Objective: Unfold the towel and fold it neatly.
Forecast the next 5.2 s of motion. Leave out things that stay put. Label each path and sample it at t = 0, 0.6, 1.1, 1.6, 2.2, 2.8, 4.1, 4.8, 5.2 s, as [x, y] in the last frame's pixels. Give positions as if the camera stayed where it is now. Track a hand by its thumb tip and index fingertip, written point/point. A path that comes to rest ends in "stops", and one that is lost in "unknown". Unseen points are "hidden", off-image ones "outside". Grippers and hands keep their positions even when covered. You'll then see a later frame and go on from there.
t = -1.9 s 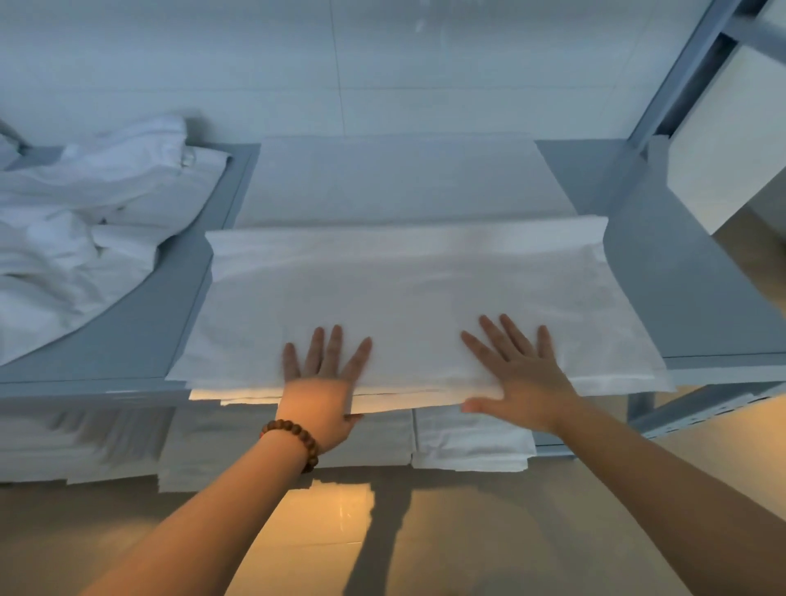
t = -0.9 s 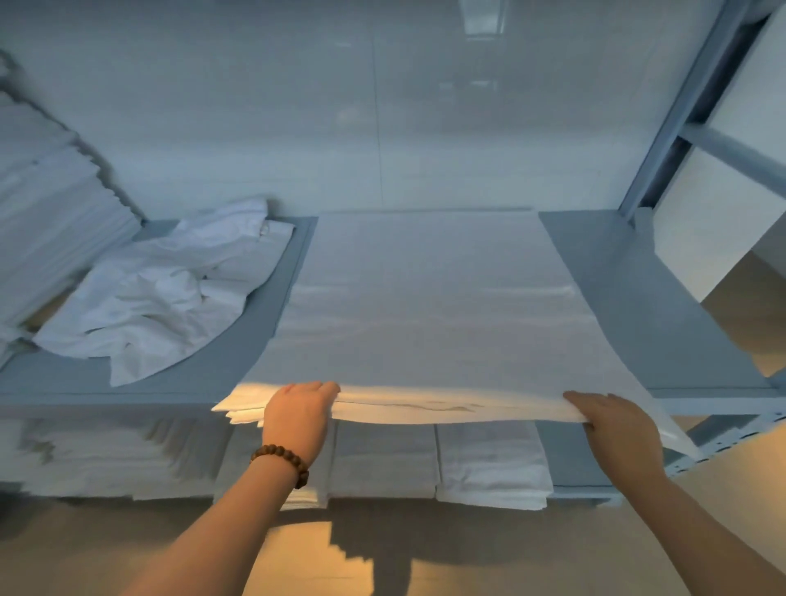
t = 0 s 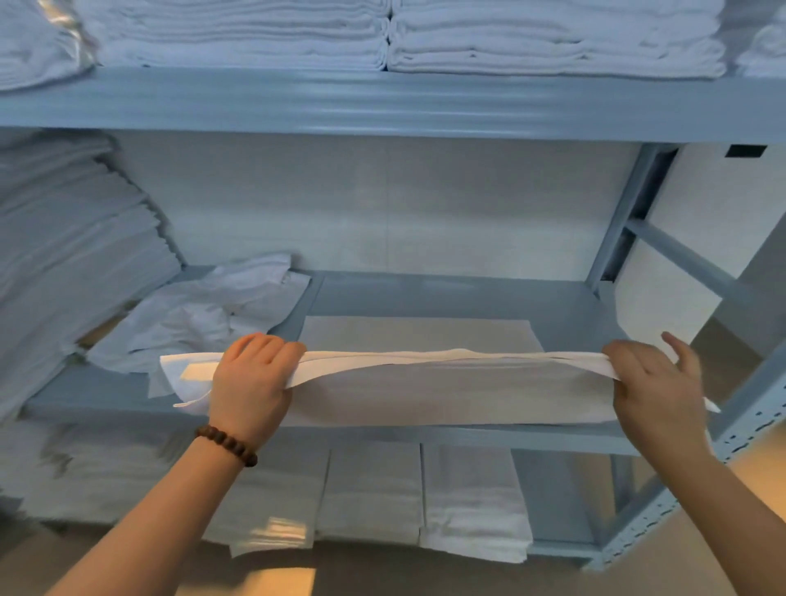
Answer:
smooth folded white towel: [430, 387] [434, 355] [412, 365] [417, 357] stops
left hand: [275, 370]/[292, 357] [318, 317]/[321, 309] [352, 323]/[343, 327] [415, 339]/[411, 326] [415, 336]/[413, 318] [457, 397]/[441, 374] [370, 389]/[368, 370] [358, 322]/[353, 309] [360, 319]/[354, 306]
right hand: [636, 370]/[613, 356] [540, 304]/[540, 299] [480, 324]/[481, 321] [416, 341]/[411, 326] [493, 336]/[498, 324] [492, 364]/[497, 350] [382, 368]/[382, 352] [392, 364]/[408, 348] [393, 366]/[408, 352]

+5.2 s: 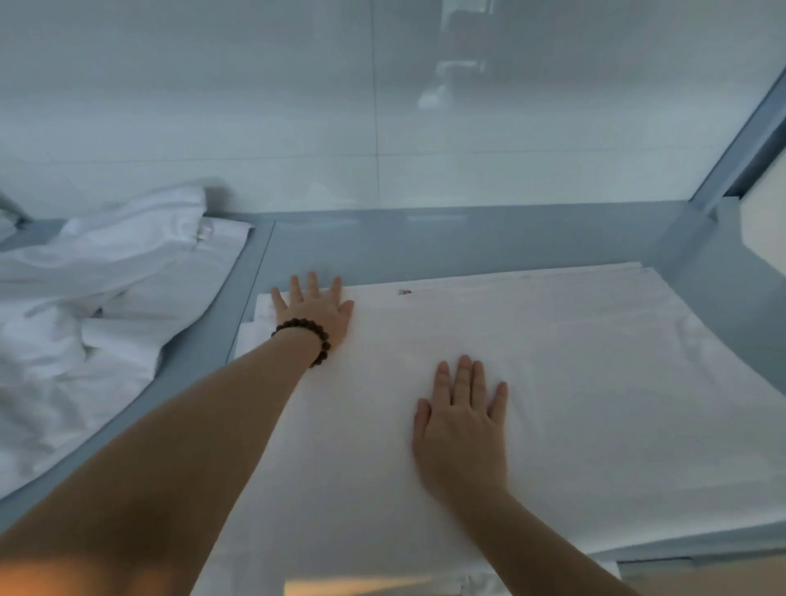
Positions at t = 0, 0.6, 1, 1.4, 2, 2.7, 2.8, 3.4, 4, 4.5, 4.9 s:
smooth folded white towel: [491, 412] [491, 412] [491, 412] [491, 412] [491, 412] [476, 409] [476, 401] [485, 393] [485, 393] [480, 381] [523, 394]
left hand: [344, 299]/[332, 275] [503, 366]/[468, 322] [482, 370]/[456, 323] [478, 369]/[453, 325] [520, 428]/[490, 375] [545, 455]/[492, 400] [541, 443]/[489, 391] [538, 436]/[493, 386] [297, 459]/[283, 411] [297, 420]/[273, 384] [472, 438]/[440, 393]
right hand: [424, 400]/[445, 363] [509, 326]/[499, 303] [603, 308]/[609, 285] [643, 351]/[645, 320] [708, 408]/[708, 371] [668, 423]/[663, 381] [618, 412]/[614, 373] [713, 432]/[719, 390] [446, 440]/[444, 393] [511, 415]/[500, 361] [522, 428]/[527, 381]

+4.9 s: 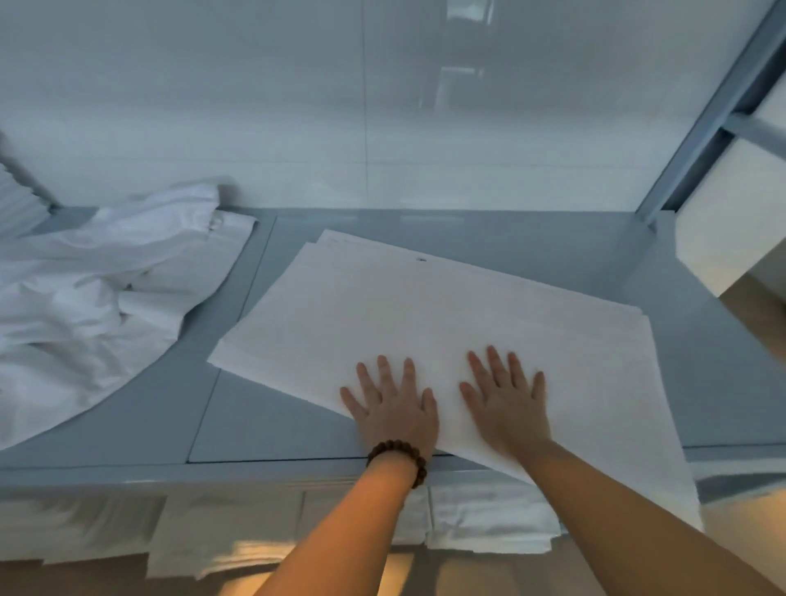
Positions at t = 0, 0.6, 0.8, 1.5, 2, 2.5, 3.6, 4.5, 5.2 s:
smooth folded white towel: [467, 356] [471, 359] [474, 358] [460, 370] [454, 376] [464, 389] [548, 505] [462, 386] [456, 381]
left hand: [427, 388]/[406, 356] [406, 345]/[415, 319] [404, 328]/[410, 304] [379, 415]/[393, 384] [332, 473]/[390, 437] [344, 485]/[392, 459] [278, 498]/[296, 501] [356, 301]/[354, 328] [412, 339]/[388, 308]
right hand: [466, 383]/[474, 349] [533, 359]/[520, 322] [522, 359]/[512, 325] [513, 412]/[505, 372] [621, 474]/[559, 430] [622, 480]/[563, 456] [785, 545]/[764, 485] [552, 335]/[549, 350] [462, 345]/[469, 314]

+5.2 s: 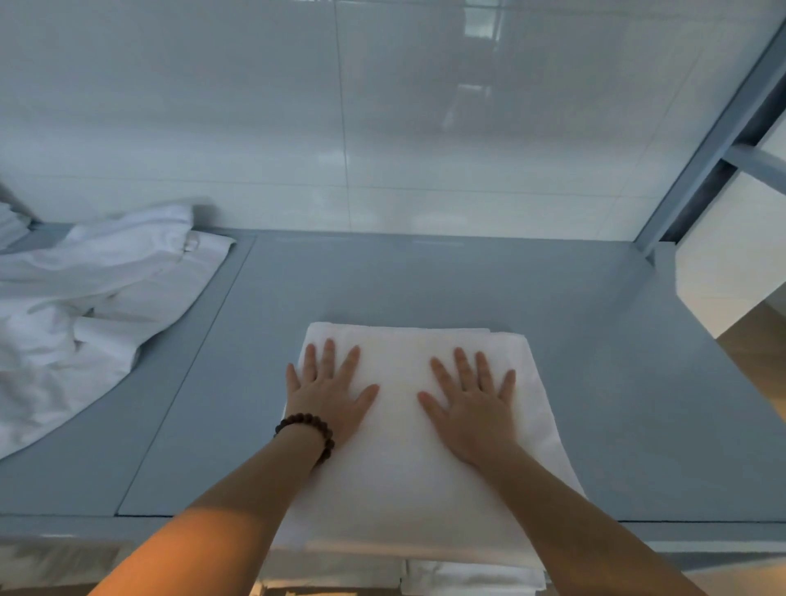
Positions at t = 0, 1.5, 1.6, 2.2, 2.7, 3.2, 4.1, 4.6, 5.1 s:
smooth folded white towel: [418, 430] [408, 396] [411, 396] [410, 395] [404, 390] [403, 385] [408, 385] [401, 385] [401, 385]
left hand: [372, 383]/[352, 345] [364, 448]/[344, 405] [366, 450]/[344, 404] [368, 453]/[349, 403] [398, 458]/[358, 419] [368, 431]/[343, 386] [340, 408]/[341, 371] [326, 404]/[323, 367] [327, 405]/[325, 368]
right hand: [425, 392]/[437, 355] [375, 443]/[377, 402] [385, 446]/[389, 404] [423, 429]/[431, 387] [467, 400]/[466, 365] [399, 432]/[429, 400] [436, 437]/[463, 404] [409, 442]/[463, 409] [446, 395]/[492, 371]

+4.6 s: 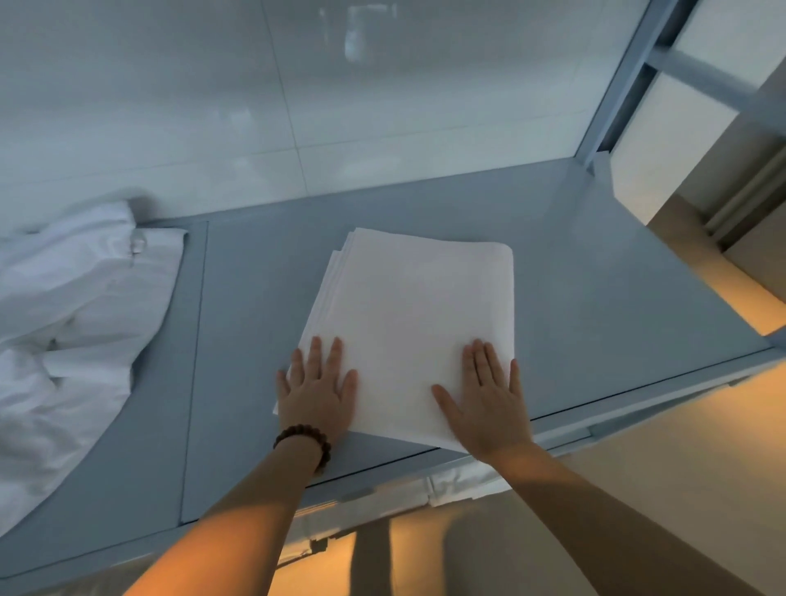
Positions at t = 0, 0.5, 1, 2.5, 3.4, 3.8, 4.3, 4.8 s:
smooth folded white towel: [411, 334] [411, 334] [411, 334] [568, 297] [556, 283] stops
left hand: [349, 369]/[334, 337] [350, 369]/[336, 337] [353, 368]/[334, 338] [603, 331]/[569, 302] [521, 372]/[465, 351] [417, 470]/[355, 453] [159, 591]/[106, 552] [96, 497]/[55, 461]
right hand: [440, 381]/[474, 341] [456, 333]/[489, 301] [450, 299]/[475, 272] [663, 307]/[656, 278] [592, 345]/[576, 312] [468, 425]/[451, 374] [275, 503]/[293, 440] [201, 449]/[221, 395]

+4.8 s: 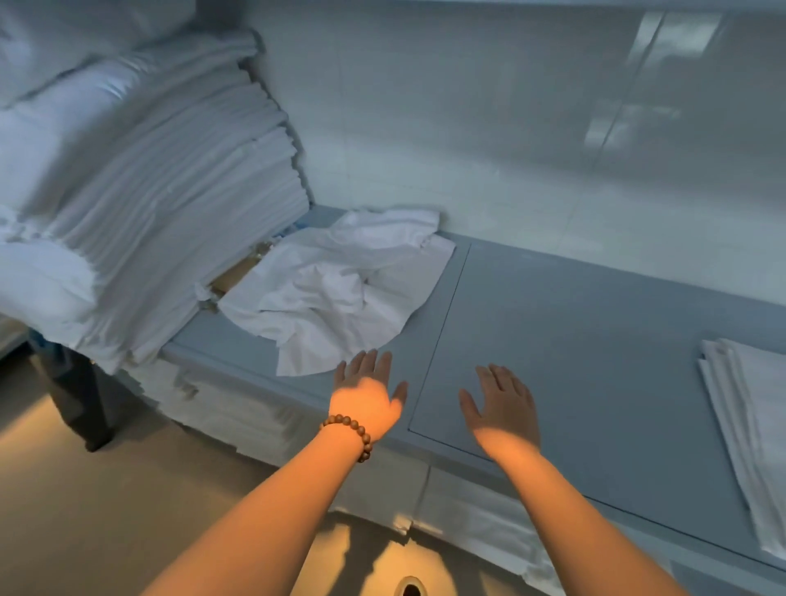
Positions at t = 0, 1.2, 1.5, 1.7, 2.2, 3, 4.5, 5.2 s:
crumpled white towel: [338, 289] [345, 293] [354, 299] [367, 304] [448, 331] [539, 387] [514, 364] [435, 376]
left hand: [402, 377]/[384, 345] [296, 330]/[292, 295] [311, 341]/[311, 312] [327, 351]/[330, 321] [414, 386]/[413, 348] [521, 428]/[518, 387] [404, 248]/[406, 252] [290, 356]/[300, 324]
right hand: [465, 385]/[481, 361] [299, 337]/[326, 305] [310, 347]/[338, 315] [326, 357]/[353, 321] [413, 396]/[440, 356] [536, 469]/[550, 418] [475, 269]/[475, 218] [339, 352]/[336, 306]

